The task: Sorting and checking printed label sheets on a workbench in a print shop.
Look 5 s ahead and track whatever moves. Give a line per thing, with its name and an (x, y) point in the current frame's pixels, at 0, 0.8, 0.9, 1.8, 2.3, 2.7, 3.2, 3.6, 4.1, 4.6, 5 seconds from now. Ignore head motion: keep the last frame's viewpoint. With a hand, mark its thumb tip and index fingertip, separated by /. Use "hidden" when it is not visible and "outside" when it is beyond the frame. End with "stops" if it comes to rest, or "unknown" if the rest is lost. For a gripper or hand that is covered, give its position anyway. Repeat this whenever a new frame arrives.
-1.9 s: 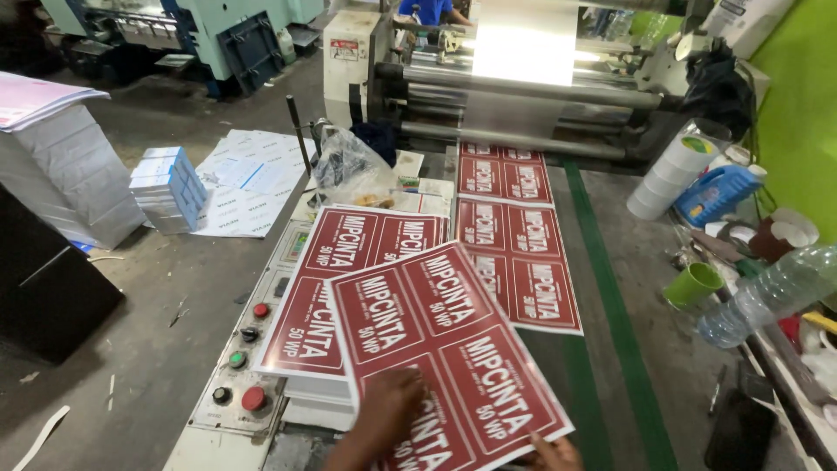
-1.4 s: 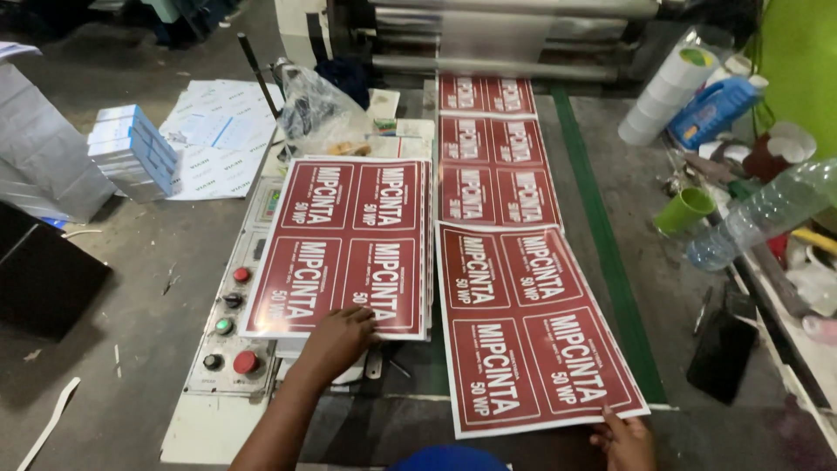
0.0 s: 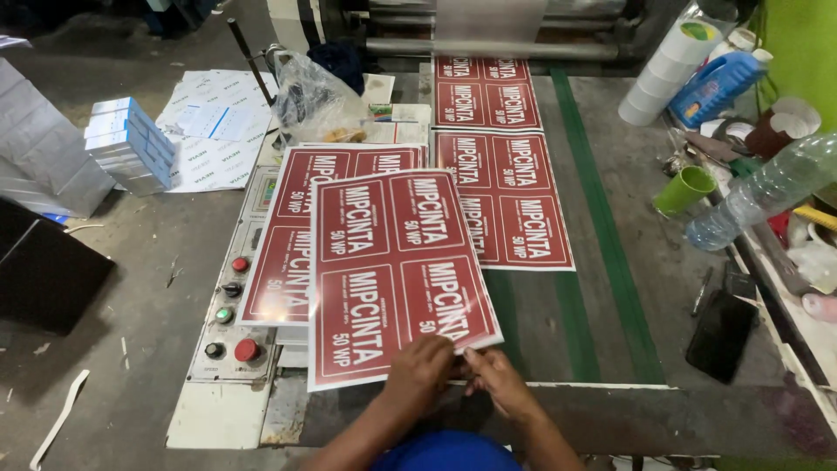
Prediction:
red MIPCINTA label sheet: (396, 272) (524, 293) (519, 290) (499, 82) stops
red MIPCINTA label sheet: (301, 222) (301, 222) (355, 223) (383, 273) (443, 292) (520, 294) (511, 278) (497, 79) stops
red MIPCINTA label sheet: hidden hidden hidden (300, 231) (300, 231) (300, 231) (351, 229) (342, 229) (364, 247) (431, 295) (529, 294)
left hand: (452, 368)/(450, 353) (361, 335)/(366, 319) (365, 330)/(363, 321) (447, 363)/(444, 355) (399, 323)/(396, 314) (377, 327)/(372, 310) (357, 295)/(348, 301) (331, 290)/(326, 287) (394, 317)/(395, 312) (424, 367)/(424, 348) (366, 334)/(365, 319)
right hand: (471, 353)/(459, 358) (594, 384)/(591, 382) (586, 379)/(583, 374) (483, 362)/(474, 350) (542, 367)/(535, 364) (603, 389)/(597, 386) (578, 366)/(572, 362) (573, 341)/(573, 331) (471, 348)/(466, 334) (502, 367)/(498, 360) (583, 377)/(579, 373)

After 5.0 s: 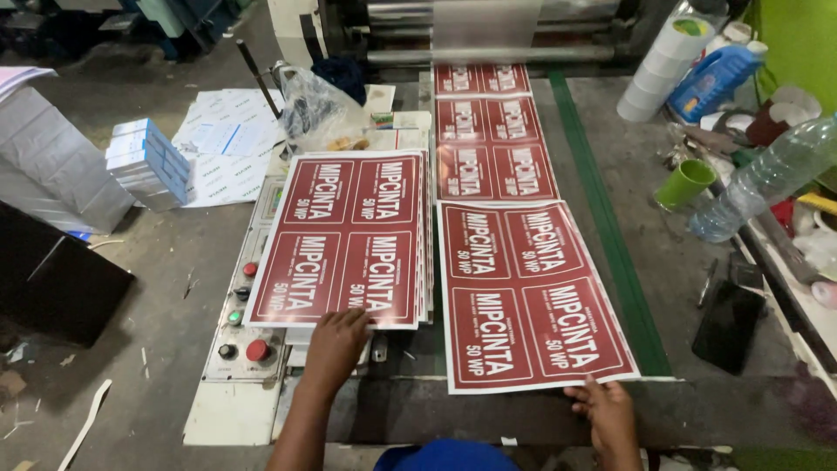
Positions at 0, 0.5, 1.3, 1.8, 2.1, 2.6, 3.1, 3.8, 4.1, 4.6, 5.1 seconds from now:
red MIPCINTA label sheet: (527, 290) (511, 256) (468, 89) (468, 89) (468, 89) (468, 89) (468, 89) (468, 89) (468, 89) (468, 89) hidden
red MIPCINTA label sheet: (344, 235) (344, 240) (416, 269) (520, 277) (529, 290) (504, 247) (470, 96) stops
red MIPCINTA label sheet: hidden hidden (316, 264) (369, 259) (353, 246) (344, 254) (386, 289) (504, 305) (522, 311) (503, 262) (469, 137)
red MIPCINTA label sheet: hidden hidden (282, 250) (282, 250) (282, 250) (282, 250) (282, 250) (282, 250) (331, 239) (335, 243) (354, 257)
left hand: (370, 335)/(369, 320) (367, 328)/(364, 320) (462, 371)/(462, 354) (422, 365)/(409, 328) (364, 337)/(367, 317) (359, 322)/(357, 310) (446, 367)/(445, 351) (388, 334)/(384, 313) (377, 315)/(377, 311) (361, 312)/(360, 307) (419, 348)/(418, 336)
right hand: (589, 375)/(585, 371) (557, 330)/(554, 322) (473, 360)/(458, 354) (588, 371)/(584, 370) (597, 382)/(594, 377) (559, 320)/(554, 319) (485, 361)/(477, 356) (586, 379)/(586, 371) (601, 399)/(605, 386) (572, 327)/(568, 326) (488, 361)/(482, 350)

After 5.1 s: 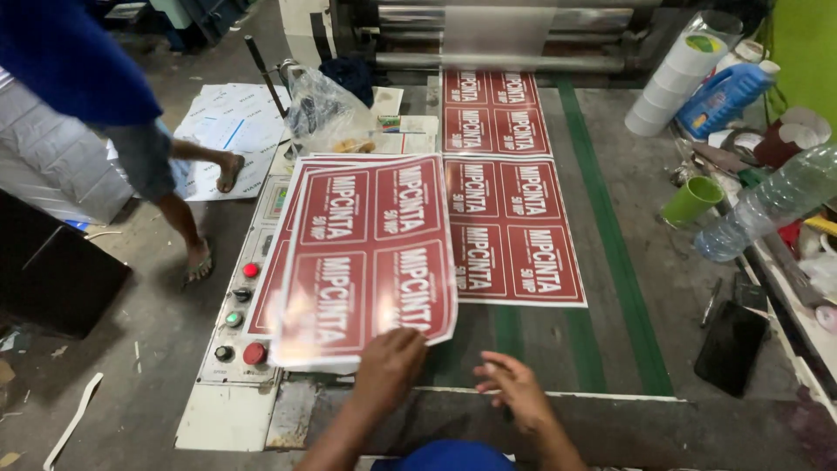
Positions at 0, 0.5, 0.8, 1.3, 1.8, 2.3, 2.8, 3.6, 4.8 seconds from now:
red MIPCINTA label sheet: (369, 259) (434, 288) (513, 288) (517, 289) (506, 73) stops
red MIPCINTA label sheet: (271, 275) (271, 275) (271, 275) (342, 239) (341, 232) (397, 282) (473, 293) (515, 271) (478, 76)
red MIPCINTA label sheet: hidden hidden hidden hidden (311, 240) (311, 240) (311, 240) (354, 236) (501, 273)
left hand: (423, 352)/(422, 339) (417, 351)/(416, 340) (380, 345)/(378, 324) (366, 318)/(362, 313) (314, 286)/(310, 282) (461, 377)/(456, 360) (395, 339)/(390, 318) (356, 322)/(357, 313) unknown
right hand: (490, 366)/(485, 355) (523, 365)/(517, 360) (593, 386)/(588, 380) (595, 375)/(591, 373) (581, 353)/(589, 344) (473, 369)/(460, 366) (562, 372)/(555, 367) (574, 354)/(574, 354) (557, 372)/(553, 371)

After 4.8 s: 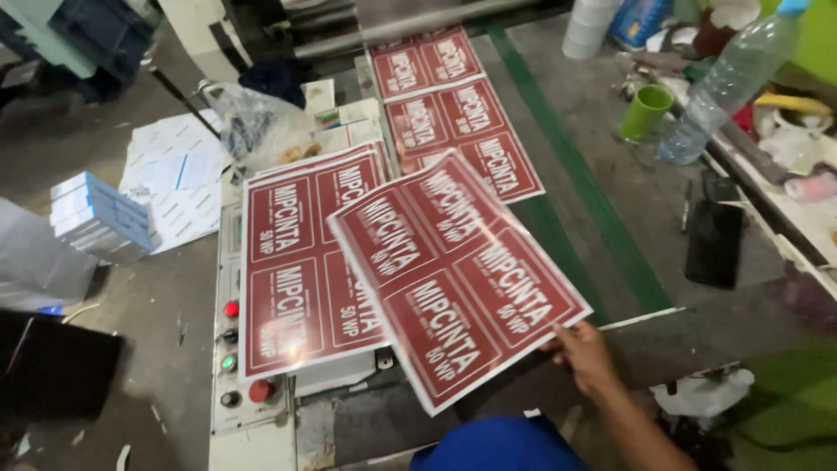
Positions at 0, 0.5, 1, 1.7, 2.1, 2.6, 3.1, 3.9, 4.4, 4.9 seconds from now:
red MIPCINTA label sheet: (451, 275) (521, 271) (488, 232) (362, 114) stops
red MIPCINTA label sheet: (303, 262) (303, 262) (303, 262) (300, 277) (315, 291) (452, 250) (470, 235) (362, 123) stops
red MIPCINTA label sheet: hidden hidden hidden hidden (241, 310) (241, 310) (307, 275) (294, 287) (359, 310) (469, 278)
red MIPCINTA label sheet: hidden hidden hidden hidden hidden hidden hidden (384, 320) (384, 320) (305, 278)
right hand: (557, 330)/(553, 329) (611, 340)/(608, 335) (561, 280)/(557, 275) (537, 321)/(532, 309) (464, 328)/(451, 321) (543, 313)/(540, 307) (553, 285)/(551, 281) (504, 316)/(497, 307) (505, 317)/(498, 311) (593, 320)/(590, 316)

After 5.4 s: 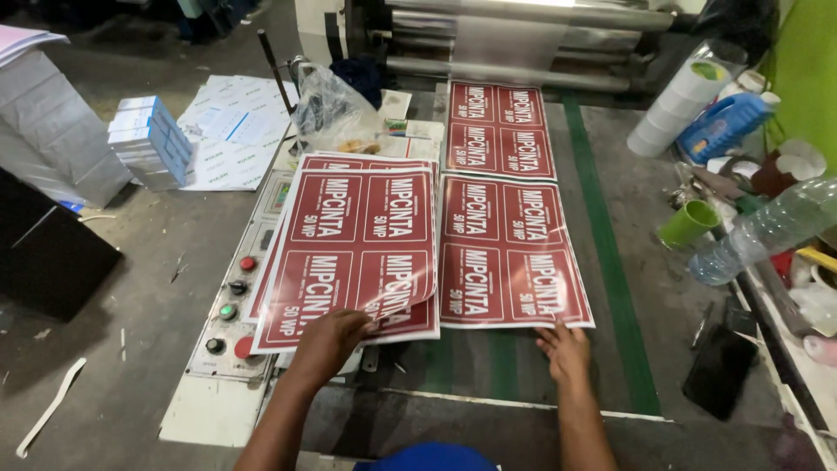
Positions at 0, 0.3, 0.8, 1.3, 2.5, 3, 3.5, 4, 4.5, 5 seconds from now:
red MIPCINTA label sheet: (509, 249) (515, 213) (515, 213) (515, 213) (515, 213) (515, 213) (515, 213) hidden hidden hidden
red MIPCINTA label sheet: (356, 255) (348, 251) (405, 276) (508, 285) (504, 138) stops
red MIPCINTA label sheet: hidden (392, 303) (392, 303) (357, 258) (410, 287) (489, 300) (531, 306) (520, 258) (527, 104) (527, 104)
red MIPCINTA label sheet: hidden hidden hidden hidden (351, 236) (351, 236) (351, 236) (351, 236) (340, 235) (368, 276)
left hand: (368, 328)/(367, 321) (340, 296)/(340, 291) (448, 366)/(453, 347) (407, 360)/(400, 328) (443, 376)/(448, 357) (399, 335)/(393, 314) (375, 326)/(377, 315) (372, 332)/(375, 321) (340, 276)/(337, 273) (421, 380)/(421, 363)
right hand: (558, 319)/(556, 315) (549, 321)/(546, 315) (466, 356)/(457, 349) (558, 377)/(555, 374) (485, 362)/(475, 353) (556, 380)/(552, 379) (580, 400)/(576, 397) (560, 342)/(556, 338) (526, 377)/(524, 365) (456, 368)/(444, 367)

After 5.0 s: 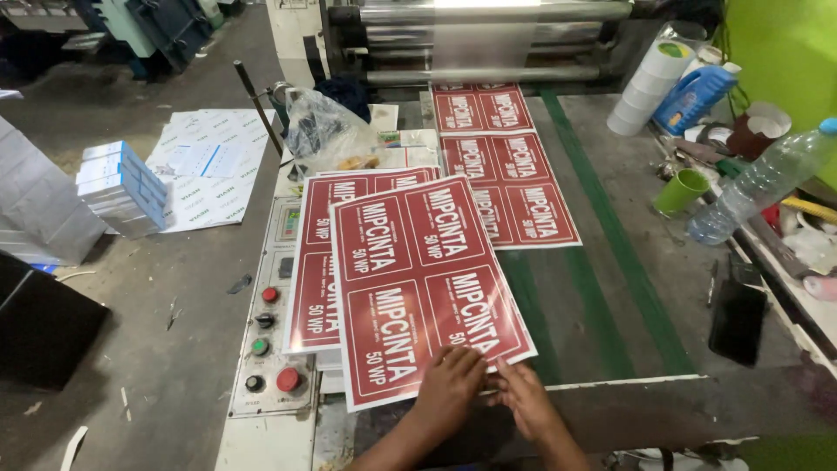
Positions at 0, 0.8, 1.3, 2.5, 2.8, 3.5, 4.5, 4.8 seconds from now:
red MIPCINTA label sheet: (421, 285) (563, 283) (555, 225) (658, 121) stops
red MIPCINTA label sheet: (316, 262) (316, 262) (394, 248) (565, 281) (566, 275) (538, 151) stops
red MIPCINTA label sheet: hidden hidden hidden (388, 253) (388, 253) (388, 255) (504, 282) (556, 283)
red MIPCINTA label sheet: hidden hidden hidden hidden hidden hidden (373, 261) (396, 254)
left hand: (482, 379)/(479, 362) (415, 351)/(418, 330) (418, 332)/(413, 324) (450, 352)/(442, 328) (430, 351)/(427, 331) (404, 316)/(398, 313) (493, 361)/(492, 348) (438, 357)/(434, 334)
right hand: (503, 364)/(490, 365) (621, 361)/(617, 358) (581, 291)/(575, 289) (614, 360)/(612, 356) (615, 352)/(609, 350) (602, 327)/(597, 319) (578, 353)/(572, 351) (627, 355)/(623, 356)

